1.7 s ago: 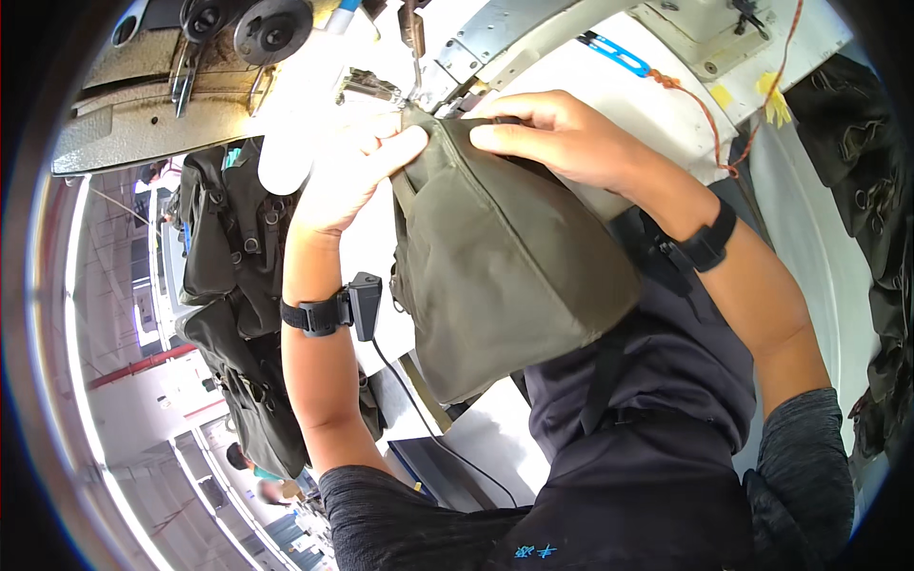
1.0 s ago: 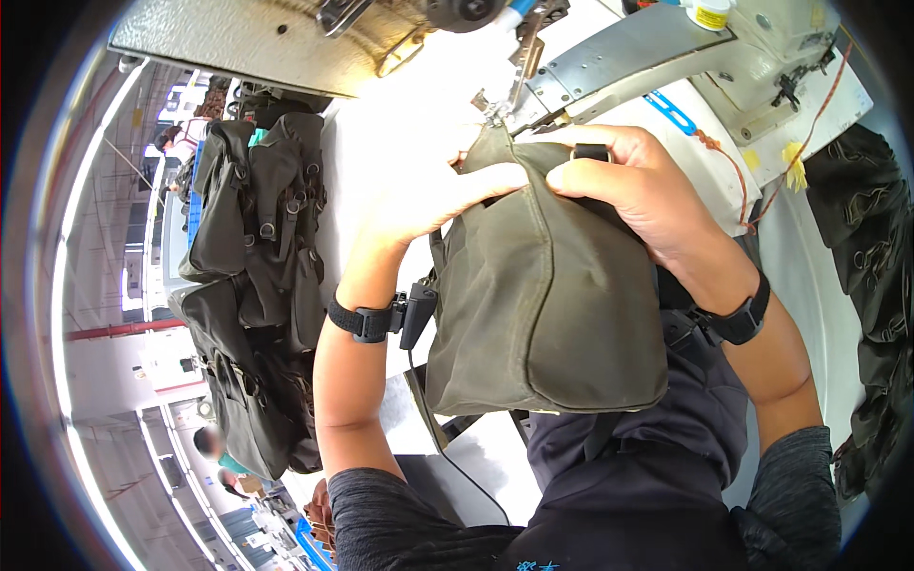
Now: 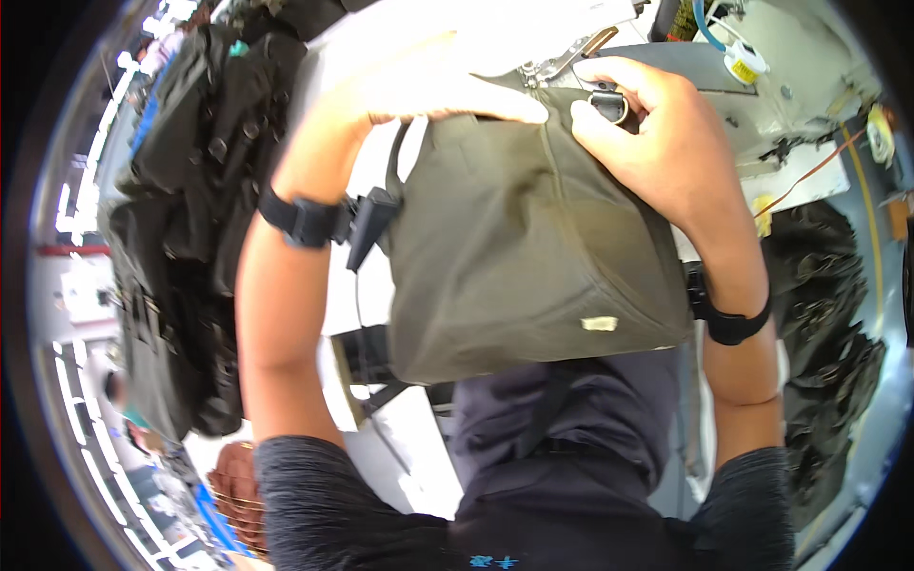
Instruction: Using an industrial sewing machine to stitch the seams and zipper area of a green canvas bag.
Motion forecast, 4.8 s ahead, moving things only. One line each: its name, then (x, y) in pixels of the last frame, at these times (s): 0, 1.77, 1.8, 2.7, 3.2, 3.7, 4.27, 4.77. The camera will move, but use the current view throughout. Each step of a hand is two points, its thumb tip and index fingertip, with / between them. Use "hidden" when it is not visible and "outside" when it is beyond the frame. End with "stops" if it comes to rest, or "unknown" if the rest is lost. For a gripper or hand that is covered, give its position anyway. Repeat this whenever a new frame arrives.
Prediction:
green canvas bag: (536, 243) (540, 234) (540, 233) (414, 123) (392, 138) (406, 151) (392, 147) (404, 140)
left hand: (533, 112)/(565, 14) (525, 104)/(546, 32) (525, 100)/(545, 29) (438, 237)/(470, 159) (503, 172)/(531, 111) (514, 205)/(524, 109) (512, 204)/(526, 113) (543, 202)/(523, 115)
right hand: (581, 115)/(595, 90) (565, 84)/(575, 68) (565, 83)/(574, 67) (524, 152)/(514, 150) (516, 169)/(515, 145) (548, 154)/(518, 137) (543, 76)/(550, 150) (561, 144)/(526, 128)

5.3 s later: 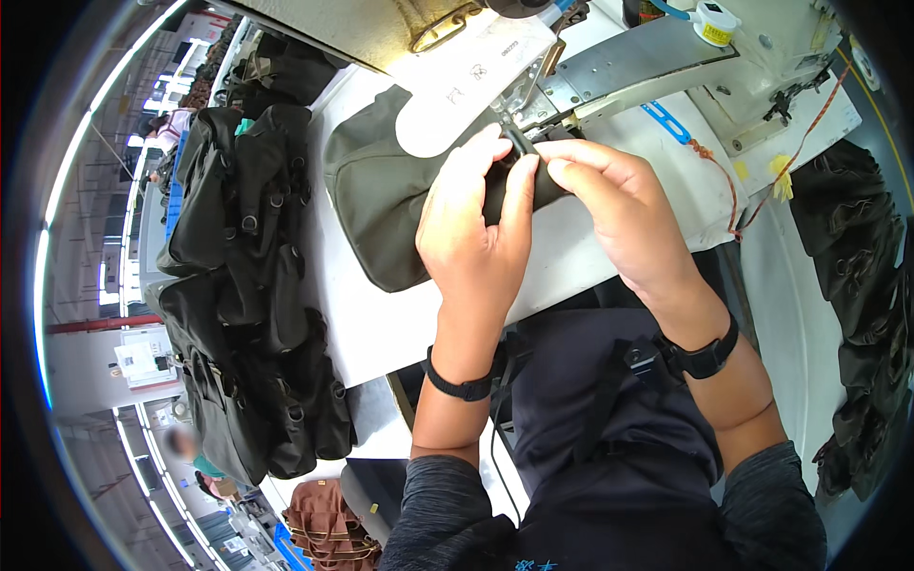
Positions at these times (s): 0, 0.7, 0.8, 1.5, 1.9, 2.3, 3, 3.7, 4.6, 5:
green canvas bag: (397, 186) (405, 182) (403, 182) (393, 152) (408, 162) (421, 165) (421, 174) (406, 161) (403, 153) (406, 147)
left hand: (529, 165)/(500, 142) (503, 151)/(490, 145) (498, 147)/(485, 141) (485, 147)/(473, 120) (496, 211)/(508, 146) (488, 220)/(514, 149) (549, 184)/(533, 177) (521, 183)/(507, 139) (475, 197)/(506, 141) (489, 200)/(513, 135)
right hand: (563, 163)/(532, 158) (539, 177)/(538, 182) (540, 165)/(535, 170) (554, 152)/(547, 147) (535, 156)/(536, 188) (547, 166)/(531, 175) (436, 313)/(397, 274) (412, 440)/(421, 429) (539, 91)/(541, 103) (528, 86)/(544, 112)

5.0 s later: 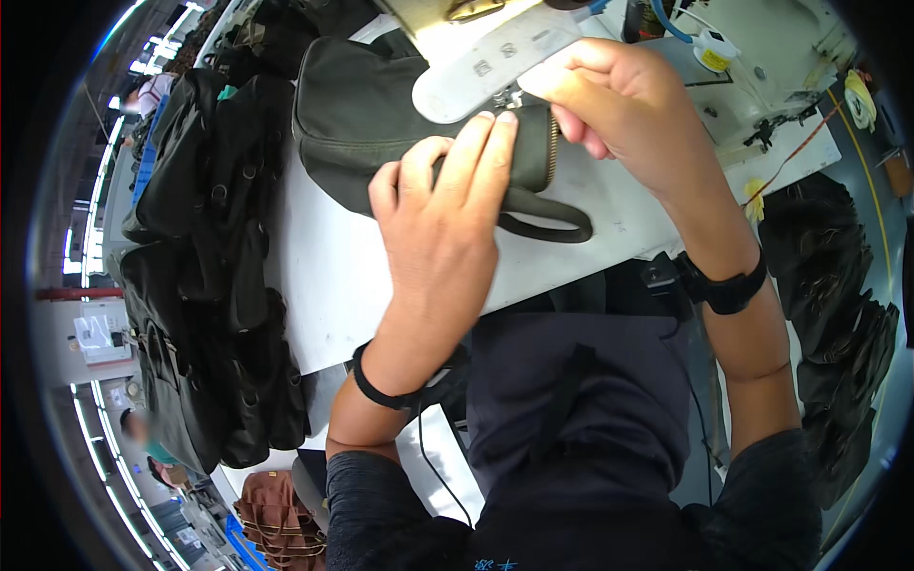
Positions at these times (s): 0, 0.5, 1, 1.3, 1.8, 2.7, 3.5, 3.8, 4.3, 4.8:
green canvas bag: (393, 126) (391, 136) (398, 134) (396, 136) (401, 132) (411, 132) (465, 130) (491, 130) (469, 106) (454, 116)
left hand: (470, 189)/(503, 126) (479, 194)/(509, 127) (476, 204)/(507, 122) (486, 197)/(507, 124) (485, 190)/(514, 119) (599, 213)/(530, 139) (452, 155)/(448, 110) (471, 154)/(475, 117) (486, 139)/(487, 124) (488, 164)/(503, 143)
right hand: (531, 77)/(540, 106) (558, 84)/(555, 87) (545, 85)/(545, 85) (537, 86)/(549, 92) (545, 81)/(552, 87) (586, 69)/(585, 69) (532, 86)/(528, 97) (515, 76)/(529, 90) (543, 76)/(560, 75) (523, 154)/(501, 157)

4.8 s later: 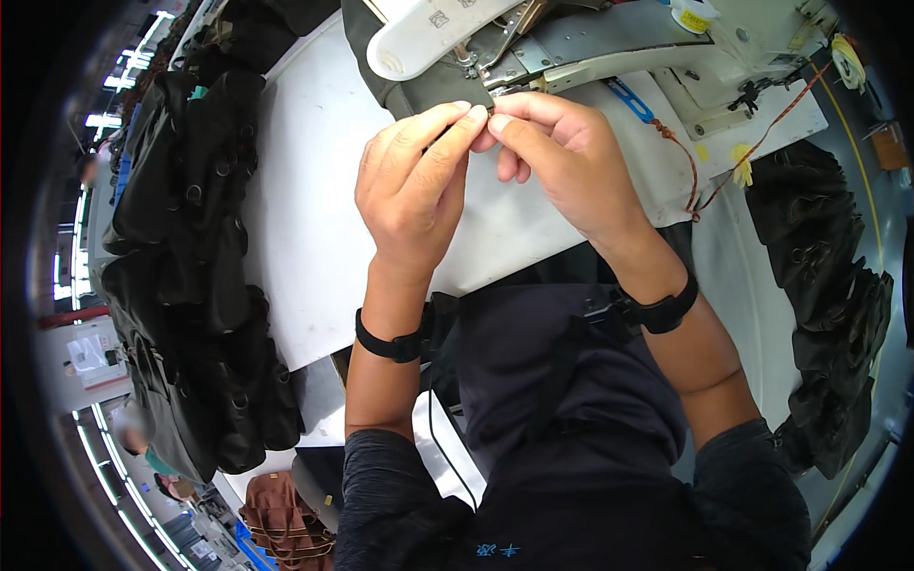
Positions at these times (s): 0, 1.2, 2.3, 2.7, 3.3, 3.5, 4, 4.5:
green canvas bag: (426, 89) (434, 99) (434, 82) (433, 80) (429, 82) (432, 94) (399, 89) (371, 70)
left hand: (464, 136)/(478, 113) (370, 96)/(360, 72) (452, 118)/(464, 102) (456, 125)/(470, 103) (461, 140)/(475, 103) (464, 135)/(479, 106) (455, 118)/(461, 109) (456, 109)/(463, 96)
right hand: (500, 123)/(476, 127) (489, 122)/(499, 147) (487, 120)/(488, 136) (484, 125)/(506, 150) (495, 118)/(482, 146) (496, 106)/(489, 139) (486, 104)/(476, 122) (496, 101)/(476, 115)

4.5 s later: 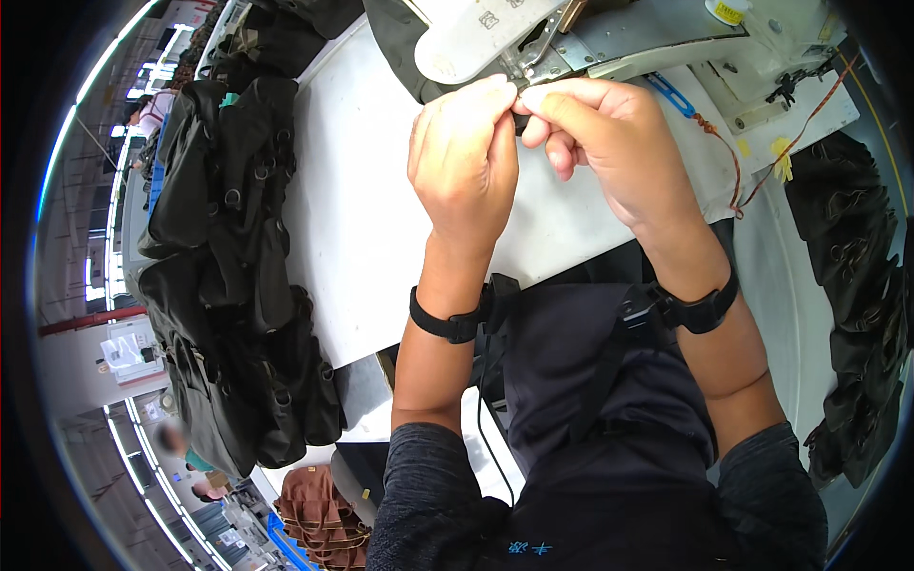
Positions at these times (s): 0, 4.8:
green canvas bag: (411, 71) (426, 46)

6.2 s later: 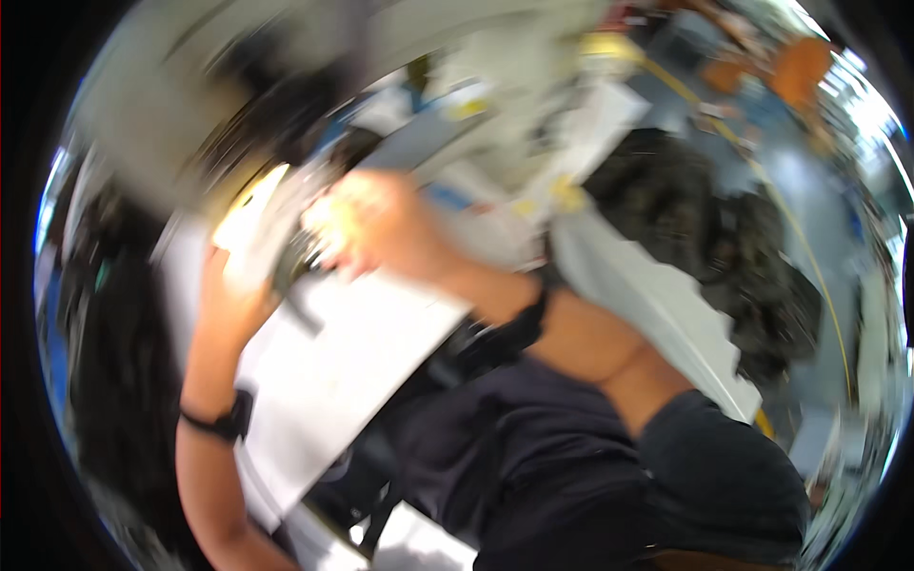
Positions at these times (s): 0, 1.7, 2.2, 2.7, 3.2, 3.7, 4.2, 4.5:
green canvas bag: (293, 264) (362, 401) (361, 394) (362, 394) (355, 390) (344, 381) (332, 375) (356, 368)
left hand: (277, 253)/(291, 206) (278, 295)/(275, 279) (290, 267)/(281, 255) (310, 277)/(285, 256) (313, 275)/(291, 248) (305, 258)/(286, 217) (261, 288)/(242, 245) (337, 439)/(310, 406)
right hand: (319, 208)/(325, 224) (353, 281)/(338, 311) (344, 279)/(340, 295) (355, 285)/(346, 292) (348, 277)/(337, 281) (349, 273)/(339, 267) (381, 286)/(363, 286) (425, 321)/(433, 341)

